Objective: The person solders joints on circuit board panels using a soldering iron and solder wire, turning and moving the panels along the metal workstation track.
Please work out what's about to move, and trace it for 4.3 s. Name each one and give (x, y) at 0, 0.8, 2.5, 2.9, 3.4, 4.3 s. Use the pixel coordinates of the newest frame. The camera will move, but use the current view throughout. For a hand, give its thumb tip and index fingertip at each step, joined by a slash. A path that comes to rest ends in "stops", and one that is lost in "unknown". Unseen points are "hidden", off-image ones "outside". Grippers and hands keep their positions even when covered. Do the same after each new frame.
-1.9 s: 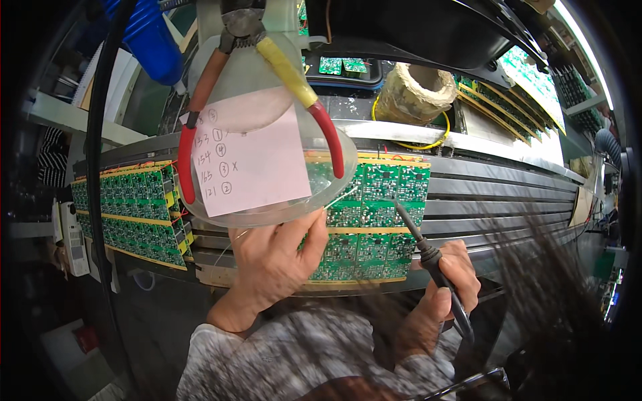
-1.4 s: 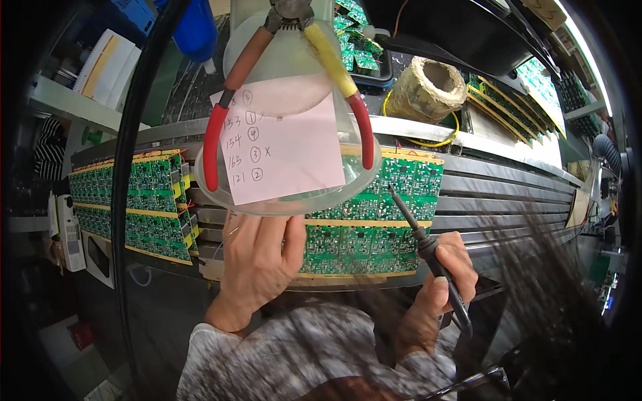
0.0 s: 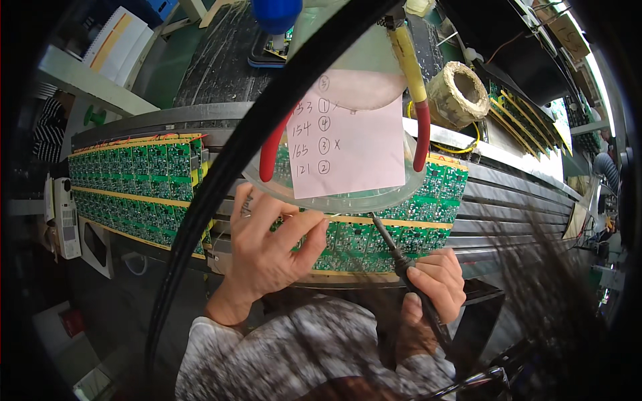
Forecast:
black soldering iron: (406, 269) (405, 245) (383, 252) (391, 267) (367, 265) (361, 239)
thin solder wire: (333, 215) hidden hidden (295, 219) (278, 200) (265, 171)
left hand: (318, 223)/(318, 219) (283, 195)/(275, 187) (289, 194)/(284, 188) (278, 227)/(277, 224) (260, 218)/(254, 215) (255, 186)/(249, 182)
right hand: (402, 293)/(410, 272) (399, 258)/(406, 228) (368, 254)/(377, 224) (399, 300)/(400, 268) (365, 285)/(369, 254) (354, 256)/(362, 225)

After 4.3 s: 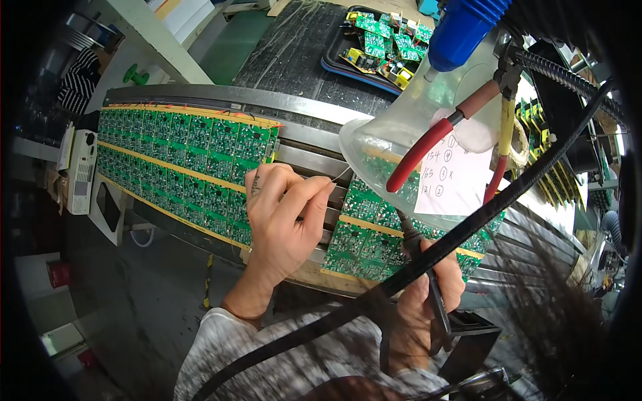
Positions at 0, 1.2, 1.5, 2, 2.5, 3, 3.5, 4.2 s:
black soldering iron: (419, 256) (402, 299) (395, 301) (399, 325) (363, 281) (360, 269) (400, 349) hidden
thin solder wire: (340, 175) hidden hidden (328, 252) (334, 247) (325, 248) (316, 270) hidden
left hand: (324, 188)/(323, 183) (300, 251)/(300, 251) (305, 259)/(304, 261) (312, 259)/(312, 259) (321, 254)/(320, 254) (314, 254)/(312, 253) (305, 270)/(302, 272) (321, 272)/(321, 273)
right hand: (412, 269)/(421, 243) (403, 321)/(409, 299) (395, 321)/(399, 299) (381, 310)/(386, 292) (366, 317)/(375, 300) (369, 315)/(377, 296) (384, 332)/(390, 312) (375, 331)/(381, 313)

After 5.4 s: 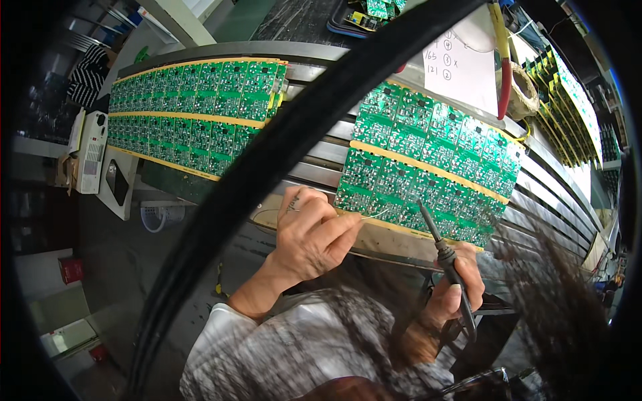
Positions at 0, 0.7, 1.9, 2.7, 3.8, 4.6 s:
black soldering iron: (447, 261) (446, 255) (418, 252) (419, 264) (434, 274) (427, 275)
thin solder wire: (371, 216) (377, 192) (389, 188) (373, 187) (392, 221) (393, 219)
left hand: (356, 224)/(363, 218) (359, 201)/(362, 198) (373, 199)/(372, 193) (351, 201)/(359, 190) (373, 230)/(379, 229) (375, 228)/(382, 223)
right hand: (454, 290)/(454, 260) (451, 281)/(452, 254) (409, 271)/(422, 248) (404, 286)/(422, 261) (432, 293)/(441, 272) (420, 291)/(431, 275)

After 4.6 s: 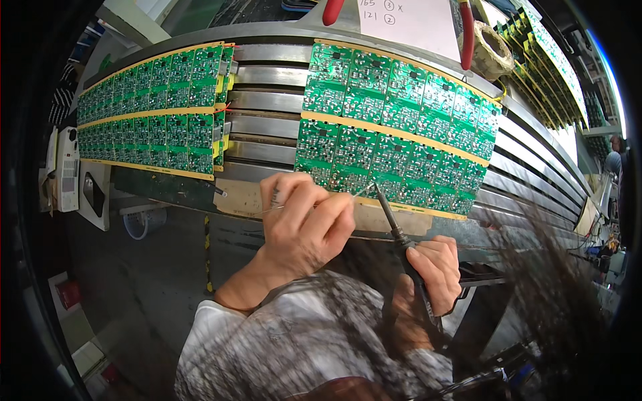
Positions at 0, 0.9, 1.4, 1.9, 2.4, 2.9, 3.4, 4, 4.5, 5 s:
black soldering iron: (405, 251) (440, 235) (427, 226) (417, 234) (415, 233) (435, 241) (481, 201) (454, 209) (434, 241) (412, 253)
thin solder wire: (361, 192) (378, 169) (381, 167) (385, 163) (386, 163) (361, 158) (329, 170) (367, 164) (354, 187) (352, 206)
green circuit board panel: (401, 134) (401, 134) (401, 134) (401, 134) (401, 134) (401, 134) (398, 136) (357, 126) stops
left hand: (344, 204)/(349, 198) (355, 181)/(362, 177) (362, 181)/(365, 175) (364, 175)/(373, 171) (371, 175)/(375, 167) (334, 175)/(346, 158) (313, 176)/(315, 168) (346, 178)/(348, 174) (339, 199)/(339, 198) (337, 215)/(335, 215)
right hand: (399, 269)/(409, 250) (442, 261)/(448, 235) (429, 250)/(436, 227) (404, 250)/(423, 228) (402, 252)/(421, 229) (429, 270)/(445, 242) (490, 234)/(487, 200) (467, 240)/(464, 203) (441, 269)/(443, 238) (412, 277)/(417, 254)

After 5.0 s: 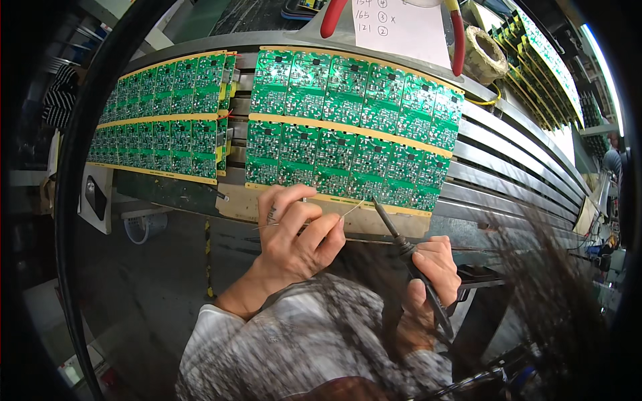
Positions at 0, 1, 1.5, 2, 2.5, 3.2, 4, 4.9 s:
black soldering iron: (409, 255) (412, 257) (408, 256) (423, 254) (419, 254) (435, 262) (424, 261) (446, 262)
thin solder wire: (351, 210) (359, 207) (363, 204) (379, 199) (378, 199) (384, 205) (392, 205) (417, 210)
left hand: (336, 218)/(334, 219) (345, 216)/(345, 215) (348, 214)/(349, 209) (365, 211)/(366, 205) (365, 208)/(366, 204) (363, 213)/(379, 206) (376, 212)/(383, 209) (401, 217)/(406, 214)
right hand: (410, 278)/(415, 255) (410, 278)/(417, 256) (405, 275)/(411, 255) (423, 273)/(430, 251) (413, 270)/(422, 253) (435, 283)/(441, 262) (417, 278)/(425, 260) (443, 279)/(451, 262)

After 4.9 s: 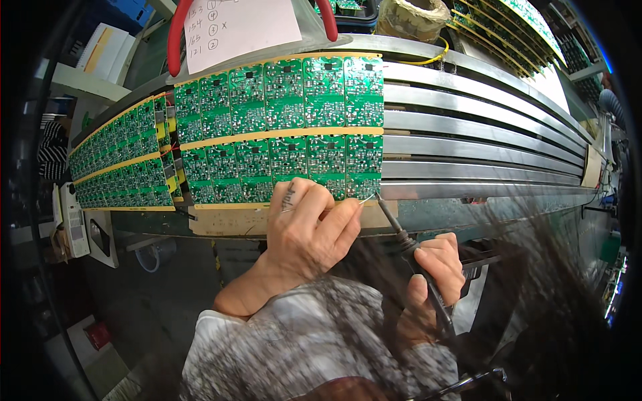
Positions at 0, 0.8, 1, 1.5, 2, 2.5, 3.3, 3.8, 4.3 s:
black soldering iron: (410, 253) (421, 248) (501, 194) (477, 110) (397, 167) (402, 170) (399, 174) (423, 190) (418, 185)
thin solder wire: (366, 199) (324, 173) (279, 172) (225, 175) (217, 172) (214, 175) hidden hidden hidden
left hand: (351, 210)/(352, 206) (296, 193)/(310, 175) (269, 182)/(266, 174) (217, 186)/(210, 183) (210, 174)/(212, 173) (203, 179)/(206, 179) (200, 216)/(202, 213) (197, 213)/(202, 213) (189, 214)/(194, 212)
right hand: (410, 272)/(416, 252) (421, 287)/(431, 255) (496, 240)/(507, 200) (453, 97)/(458, 75) (303, 211)/(359, 173) (307, 204)/(364, 172) (311, 203)/(370, 175) (320, 233)/(398, 189) (320, 225)/(389, 188)

